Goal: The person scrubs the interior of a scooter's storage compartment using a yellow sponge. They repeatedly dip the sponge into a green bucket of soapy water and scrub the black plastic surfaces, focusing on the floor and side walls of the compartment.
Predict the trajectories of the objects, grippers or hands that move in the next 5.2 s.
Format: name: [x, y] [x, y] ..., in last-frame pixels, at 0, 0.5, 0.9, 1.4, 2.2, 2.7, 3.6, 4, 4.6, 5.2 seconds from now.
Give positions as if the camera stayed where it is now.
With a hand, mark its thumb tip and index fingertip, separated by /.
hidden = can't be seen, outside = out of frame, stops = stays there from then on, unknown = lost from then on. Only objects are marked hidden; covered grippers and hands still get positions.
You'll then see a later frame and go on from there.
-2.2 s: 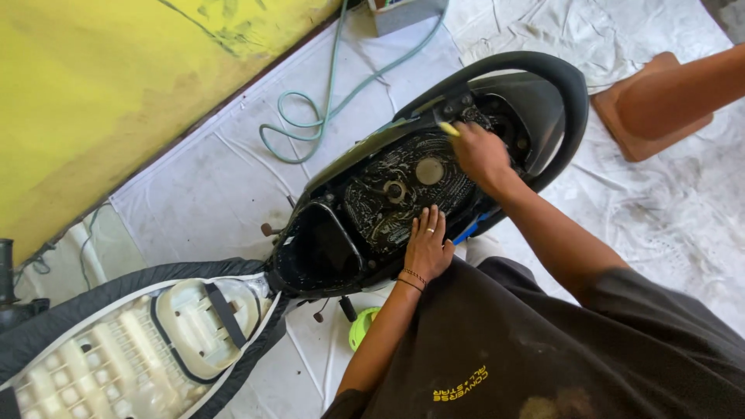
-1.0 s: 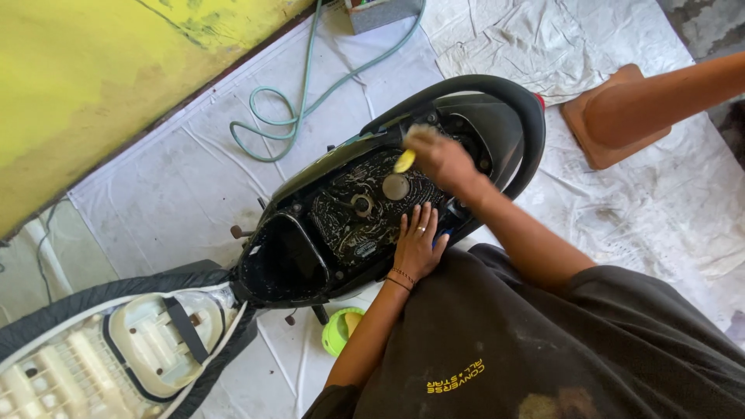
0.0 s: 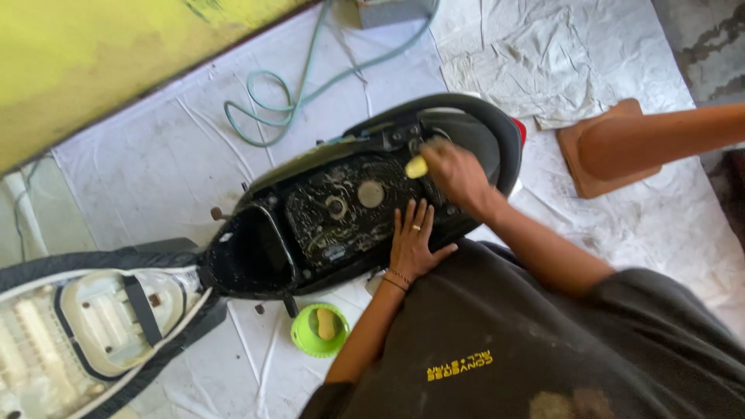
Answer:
yellow-handled scrub brush: [418, 166] [417, 151] [447, 203] [440, 214] [406, 124] [347, 154] [375, 137] [374, 201] [368, 173] [327, 162]
left hand: [457, 247]/[432, 205] [456, 248]/[432, 204] [457, 245]/[431, 202] [455, 245]/[413, 198] [462, 243]/[420, 196] [401, 234]/[375, 211] [341, 249]/[320, 230] [362, 257]/[352, 227] [357, 264]/[349, 231] [356, 265]/[348, 234]
right hand: [428, 160]/[422, 150] [428, 148]/[423, 140] [453, 198]/[450, 183] [445, 215]/[435, 214] [408, 125]/[400, 122] [358, 158]/[346, 149] [369, 156]/[369, 148] [375, 201]/[378, 196] [362, 179]/[367, 178] [328, 169]/[329, 163]

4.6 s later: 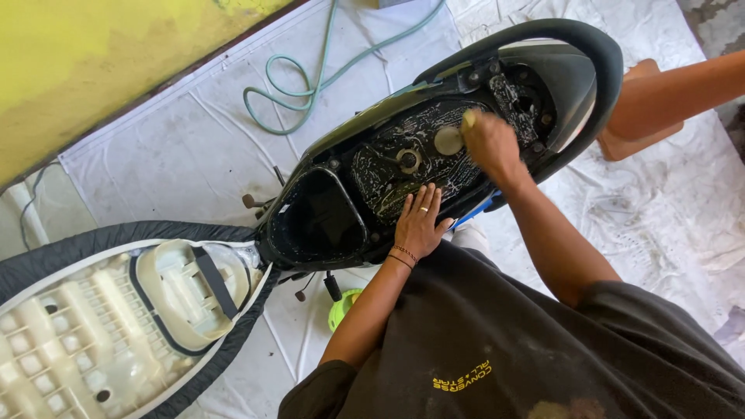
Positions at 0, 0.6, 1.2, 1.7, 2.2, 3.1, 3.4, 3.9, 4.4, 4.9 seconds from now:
yellow-handled scrub brush: [470, 119] [418, 114] [456, 179] [453, 171] [362, 182] [374, 188] [355, 183] [336, 165] [368, 195] [353, 153]
left hand: [453, 220]/[439, 189] [451, 222]/[438, 192] [449, 224]/[435, 194] [421, 220]/[395, 200] [411, 213]/[384, 203] [386, 229]/[364, 206] [402, 236]/[375, 212] [409, 235]/[385, 209] stops
right hand: [463, 127]/[469, 124] [418, 122]/[420, 116] [461, 184]/[459, 169] [446, 174]/[451, 169] [375, 188]/[371, 182] [372, 208]/[385, 201] [360, 194]/[366, 188] [346, 164]/[345, 160] [369, 188]/[365, 187] [358, 157]/[352, 149]

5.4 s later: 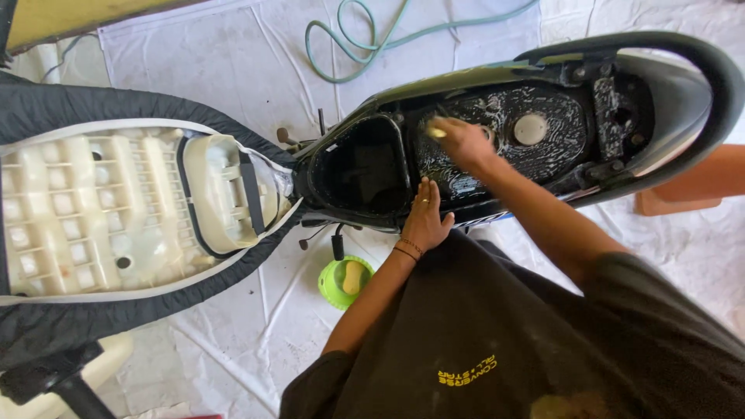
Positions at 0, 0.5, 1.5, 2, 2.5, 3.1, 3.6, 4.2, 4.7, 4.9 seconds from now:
yellow-handled scrub brush: [435, 130] [436, 131] [513, 172] [569, 147] [542, 107] [515, 88] [454, 105] [493, 139] [534, 165] [576, 151]
left hand: [451, 216]/[432, 180] [453, 216]/[435, 181] [496, 216]/[491, 176] [535, 208]/[529, 167] [567, 190]/[550, 157] [572, 178]/[555, 148] [562, 182]/[538, 155] [529, 199]/[512, 166] [512, 215]/[511, 181] [503, 215]/[498, 180]
right hand: [439, 133]/[433, 127] [438, 136]/[437, 133] [517, 169]/[520, 167] [552, 159]/[560, 142] [543, 110]/[541, 98] [524, 99]/[518, 86] [462, 109]/[457, 101] [504, 129]/[498, 117] [538, 175]/[541, 160] [562, 160]/[568, 156]

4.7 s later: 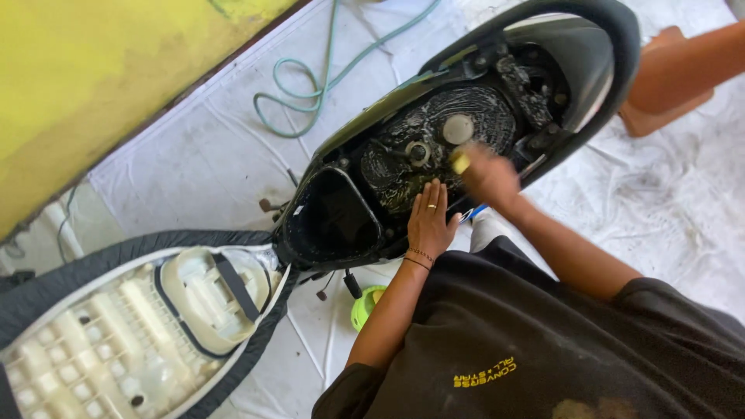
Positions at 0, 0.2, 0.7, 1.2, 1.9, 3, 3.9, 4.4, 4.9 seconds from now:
yellow-handled scrub brush: [461, 162] [487, 137] [485, 131] [415, 108] [495, 96] [411, 182] [367, 170] [378, 183] [402, 219]
left hand: [461, 214]/[445, 185] [454, 216]/[436, 187] [455, 219]/[434, 191] [479, 207]/[460, 176] [471, 200]/[450, 173] [442, 216]/[405, 197] [436, 219]/[405, 203] [434, 222]/[406, 203] [422, 238]/[391, 201]
right hand: [469, 168]/[464, 155] [479, 150]/[482, 144] [495, 130]/[500, 120] [426, 109]/[425, 101] [486, 101]/[493, 94] [420, 183]/[420, 175] [381, 167]/[375, 159] [396, 184]/[382, 177] [406, 214]/[396, 209]

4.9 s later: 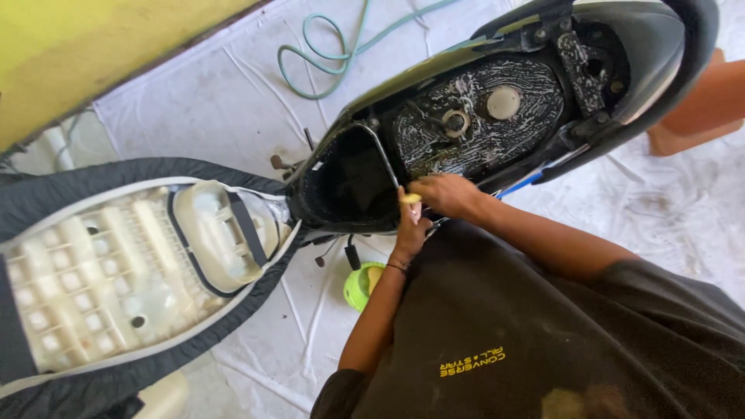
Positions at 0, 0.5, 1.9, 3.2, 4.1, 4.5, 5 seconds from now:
yellow-handled scrub brush: [413, 203] [469, 191] [535, 112] [566, 112] [560, 68] [536, 68] [568, 83]
left hand: [430, 224]/[405, 183] [420, 224]/[404, 186] [476, 212]/[483, 170] [576, 169]/[545, 131] [587, 176]/[543, 132] stops
right hand: [419, 198]/[409, 191] [472, 189]/[459, 182] [522, 120]/[526, 110] [569, 119]/[551, 110] [561, 76]/[558, 62] [552, 78]/[552, 74] [569, 88]/[569, 91]

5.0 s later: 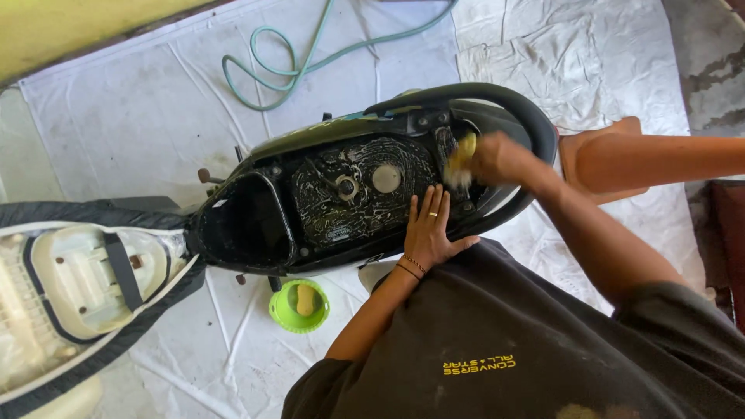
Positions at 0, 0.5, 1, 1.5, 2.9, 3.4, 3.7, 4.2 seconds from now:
yellow-handled scrub brush: [462, 157] [470, 191] [459, 123] [430, 110] [427, 113] [426, 109] [422, 108] [473, 167]
right hand: [462, 163]/[464, 163] [466, 204]/[474, 201] [462, 136]/[457, 125] [431, 116]/[421, 108] [429, 118]/[429, 115] [425, 110]/[423, 106] [421, 114]/[419, 111] [475, 178]/[466, 171]

